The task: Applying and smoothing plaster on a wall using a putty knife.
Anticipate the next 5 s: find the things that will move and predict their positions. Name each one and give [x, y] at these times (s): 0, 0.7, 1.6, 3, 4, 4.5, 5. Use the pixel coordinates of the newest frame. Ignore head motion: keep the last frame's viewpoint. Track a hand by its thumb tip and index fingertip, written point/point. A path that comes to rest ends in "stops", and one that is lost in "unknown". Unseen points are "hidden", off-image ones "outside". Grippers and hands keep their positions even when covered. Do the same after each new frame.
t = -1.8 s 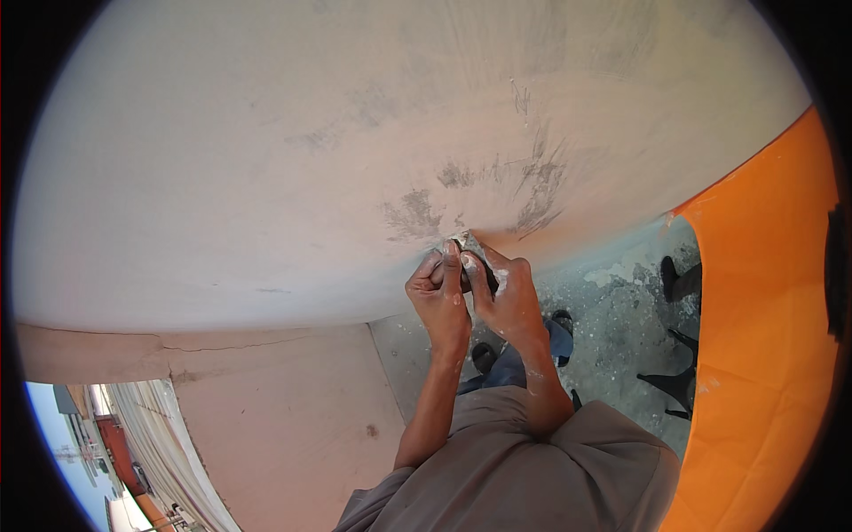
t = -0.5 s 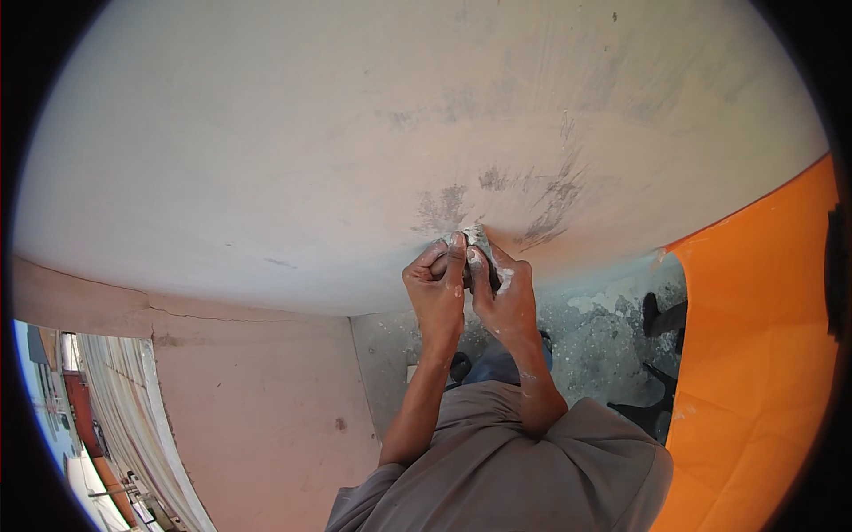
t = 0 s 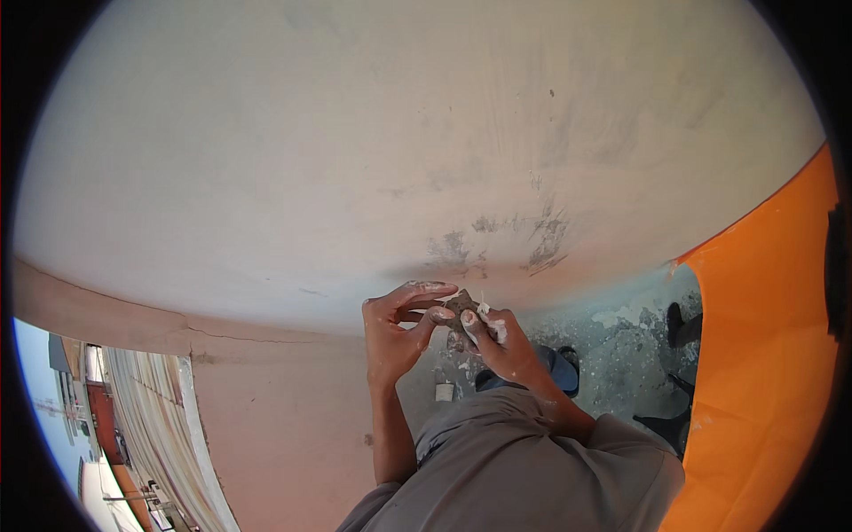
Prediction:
metal putty knife with wooden handle: [470, 317] [575, 330] [565, 394] [489, 306] [490, 302] [479, 307] [488, 302]
left hand: [440, 295]/[437, 293] [367, 281]/[366, 274] [479, 407]/[477, 393] [482, 290]/[486, 296] [481, 290]/[484, 304] stops
right hand: [471, 311]/[461, 319] [570, 341]/[568, 336] [550, 392]/[546, 394] [489, 305]/[485, 296] [489, 305]/[486, 294] [482, 306]/[475, 300] [486, 308]/[486, 293]

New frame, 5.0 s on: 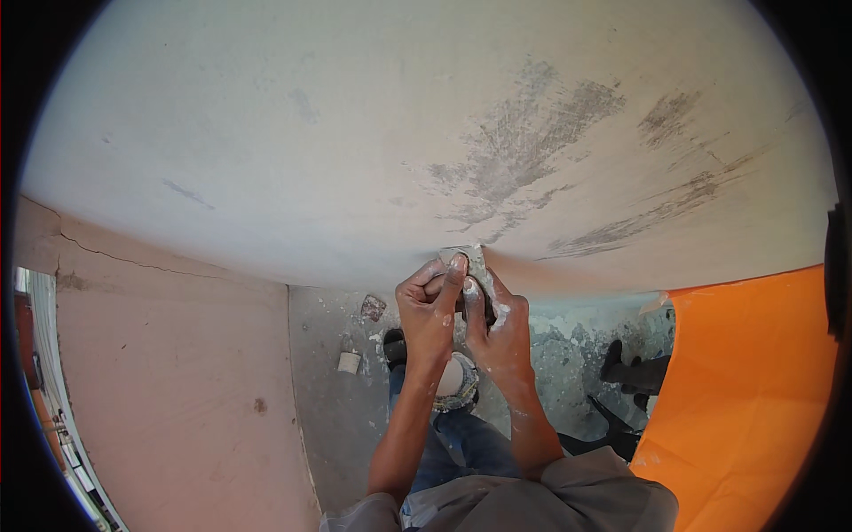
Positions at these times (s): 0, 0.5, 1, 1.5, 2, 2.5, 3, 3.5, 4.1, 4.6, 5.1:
metal putty knife with wooden handle: [473, 281] [467, 260] [494, 317] [489, 283] [499, 283] [515, 283] [504, 280] [495, 281] [514, 281] [495, 278] [505, 276]
left hand: [460, 261]/[462, 282] [458, 243]/[446, 276] [481, 298]/[481, 308] [486, 269]/[486, 271] [489, 266]/[494, 285] [499, 268]/[509, 292] [495, 263]/[499, 281] [492, 266]/[494, 275] [494, 260]/[505, 284] [492, 261]/[487, 262] [499, 260]/[502, 277]
right hand: [469, 288]/[470, 267] [452, 273]/[444, 254] [490, 321]/[484, 321] [487, 286]/[474, 274] [494, 288]/[485, 276] [512, 292]/[512, 270] [497, 285]/[489, 271] [495, 284]/[484, 274] [503, 288]/[500, 268] [485, 282]/[470, 273] [496, 282]/[484, 268]

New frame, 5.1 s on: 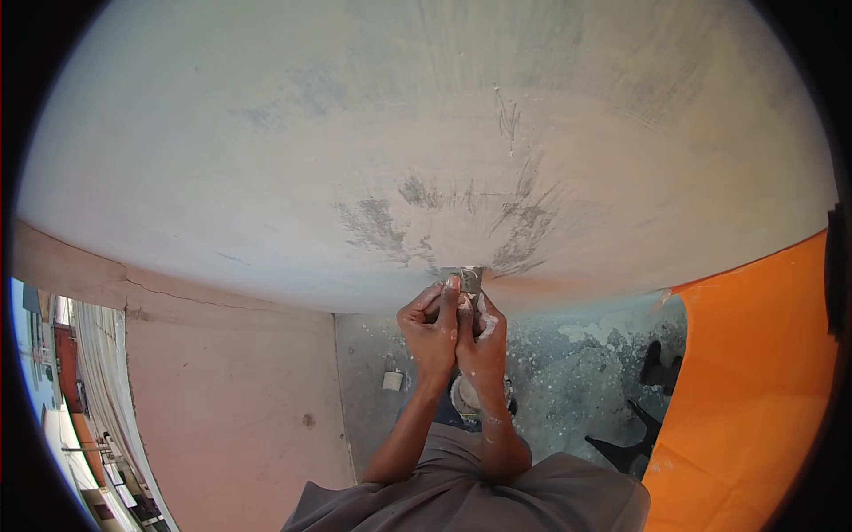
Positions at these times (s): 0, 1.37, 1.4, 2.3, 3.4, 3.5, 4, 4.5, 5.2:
metal putty knife with wooden handle: [466, 295] [485, 320] [486, 316] [465, 286] [469, 287] [470, 287] [478, 286] [456, 284] [491, 281]
left hand: [455, 283]/[462, 296] [464, 313]/[470, 325] [466, 308]/[471, 318] [465, 271]/[468, 276] [464, 266]/[465, 289] [465, 267]/[465, 292] [464, 263]/[466, 290] [459, 259]/[459, 261] [474, 261]/[493, 269]
right hand: [460, 301]/[453, 290] [481, 329]/[471, 327] [484, 322]/[475, 319] [462, 292]/[451, 280] [466, 294]/[468, 272] [469, 294]/[474, 271] [474, 294]/[480, 268] [452, 285]/[437, 271] [487, 288]/[493, 266]

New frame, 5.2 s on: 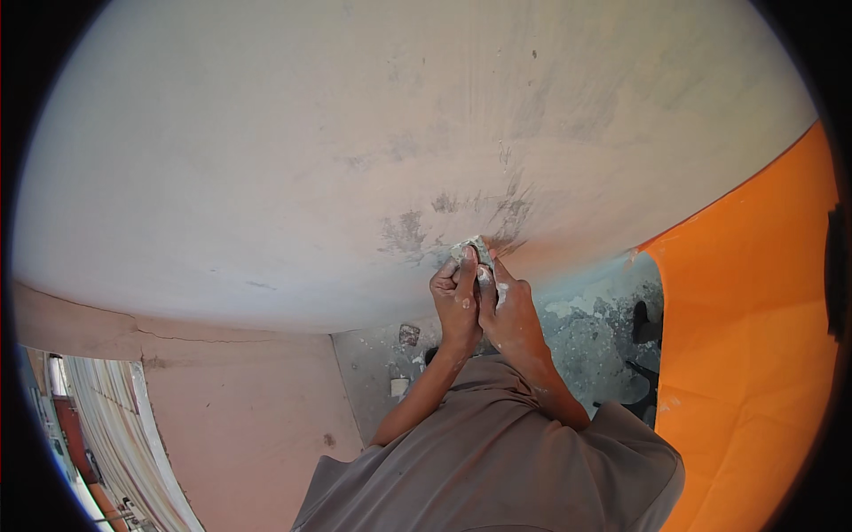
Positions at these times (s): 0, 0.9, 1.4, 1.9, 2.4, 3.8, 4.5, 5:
metal putty knife with wooden handle: [482, 267] [470, 266] [491, 266] [461, 258] [530, 293] [431, 280] [447, 274] [454, 276]
left hand: [467, 254]/[482, 257] [465, 250]/[470, 268] [475, 251]/[491, 256] [450, 239]/[435, 282] [429, 305]/[428, 292] [427, 263]/[435, 262] [443, 258]/[461, 257] [450, 248]/[468, 254]
right hand: [480, 273]/[481, 256] [470, 274]/[466, 258] [495, 277]/[497, 244] [460, 260]/[452, 255] [526, 300]/[531, 293] [424, 283]/[412, 275] [444, 276]/[437, 269] [450, 274]/[435, 276]

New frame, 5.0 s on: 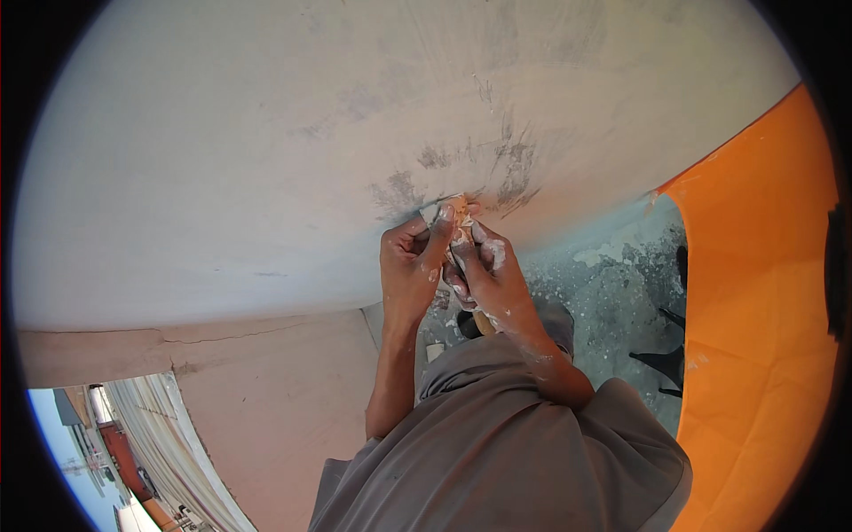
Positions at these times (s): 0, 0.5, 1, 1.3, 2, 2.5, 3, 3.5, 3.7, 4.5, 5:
metal putty knife with wooden handle: [458, 237] [481, 234] [468, 242] [462, 241] [472, 239] [488, 232] [475, 236] [492, 221] [505, 203] [588, 250] [702, 168]
left hand: [448, 208]/[470, 211] [477, 218]/[491, 211] [470, 218]/[473, 225] [467, 216]/[466, 226] [471, 218]/[478, 223] [478, 213]/[497, 214] [473, 214]/[478, 215] [484, 197]/[500, 196] [492, 181]/[508, 180] [428, 266]/[435, 260] [487, 337]/[492, 323]
right hand: [453, 235]/[439, 238] [481, 235]/[477, 235] [462, 246]/[454, 252] [455, 241]/[447, 255] [468, 237]/[458, 247] [485, 236]/[479, 232] [471, 239]/[459, 239] [489, 224]/[479, 231] [494, 211]/[485, 222] [598, 270]/[589, 259] [701, 190]/[697, 191]

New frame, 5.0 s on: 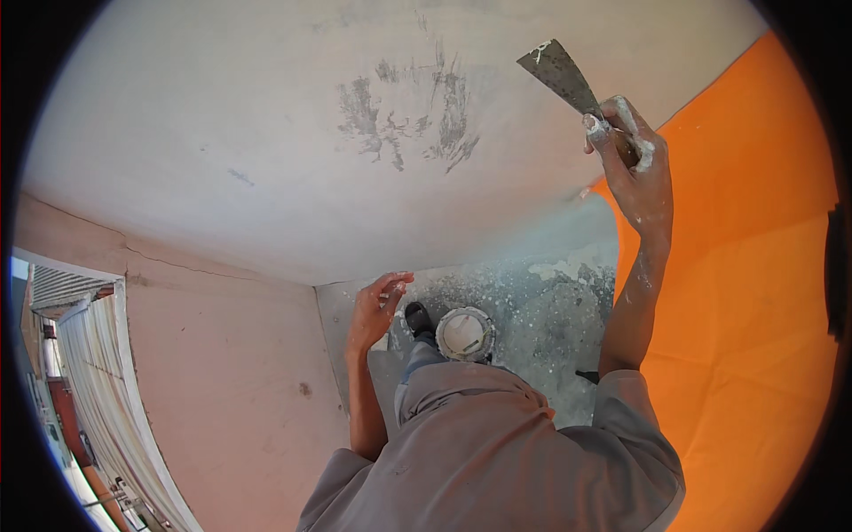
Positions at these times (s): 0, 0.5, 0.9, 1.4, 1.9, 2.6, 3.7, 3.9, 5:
metal putty knife with wooden handle: [590, 110] [423, 132] [400, 126] [390, 130] [406, 112] [417, 100] [418, 84] [409, 95] [412, 210]
left hand: [403, 286]/[410, 276] [351, 234]/[360, 209] [394, 100]/[383, 100] [391, 92]/[384, 108] [406, 73]/[403, 91] [419, 63]/[409, 77] [408, 52]/[410, 78] [401, 51]/[403, 83] [358, 220]/[351, 183]
right hand: [588, 128]/[589, 134] [425, 147]/[413, 156] [400, 131]/[387, 143] [390, 129]/[376, 138] [408, 107]/[387, 124] [422, 99]/[395, 106] [419, 83]/[392, 105] [409, 82]/[392, 112] [419, 223]/[419, 213]

